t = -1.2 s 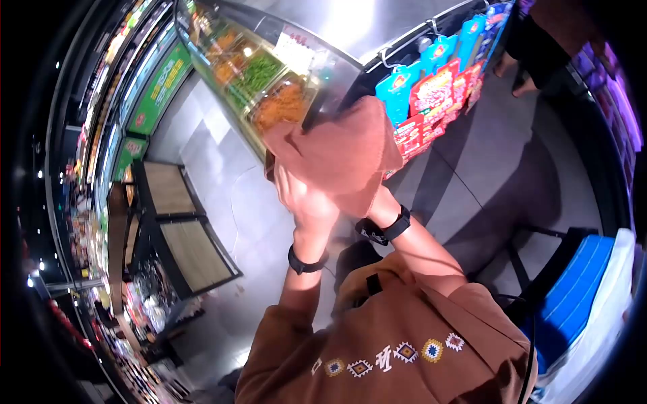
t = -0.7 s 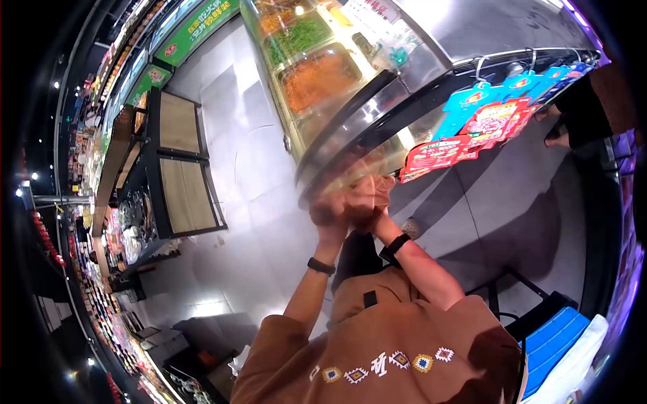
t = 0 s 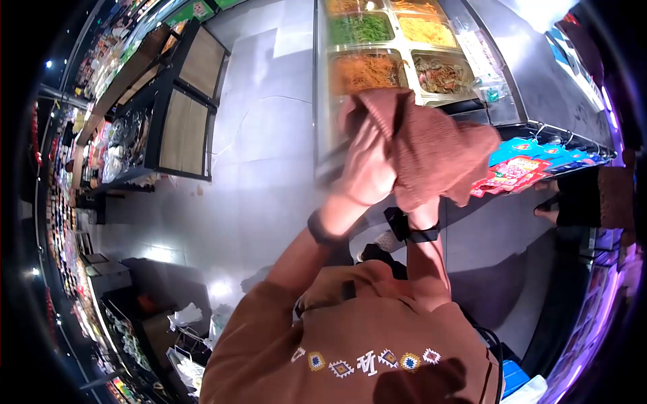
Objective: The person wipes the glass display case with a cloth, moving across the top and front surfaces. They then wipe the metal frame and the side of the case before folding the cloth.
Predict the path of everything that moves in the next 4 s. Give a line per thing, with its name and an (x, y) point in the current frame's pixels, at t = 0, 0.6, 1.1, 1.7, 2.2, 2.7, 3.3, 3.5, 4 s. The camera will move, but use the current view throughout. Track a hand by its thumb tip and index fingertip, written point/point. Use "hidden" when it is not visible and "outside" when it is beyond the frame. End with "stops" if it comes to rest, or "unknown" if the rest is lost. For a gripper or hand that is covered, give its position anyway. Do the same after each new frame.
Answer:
brown cloth: (425, 146) (355, 179) (328, 189) (307, 186) (351, 151) (289, 183) (158, 199) (154, 206) (138, 178)
left hand: (407, 155)/(411, 122) (347, 170)/(332, 162) (321, 181)/(318, 172) (310, 180)/(314, 167) (341, 178)/(335, 138) (280, 194)/(281, 176) (162, 206)/(155, 202) (148, 214)/(142, 210) (131, 186)/(130, 185)
right hand: (401, 177)/(405, 161) (359, 187)/(359, 172) (326, 196)/(327, 189) (303, 199)/(299, 182) (341, 180)/(362, 145) (283, 199)/(281, 177) (156, 198)/(155, 195) (161, 200)/(157, 192) (144, 175)/(142, 170)

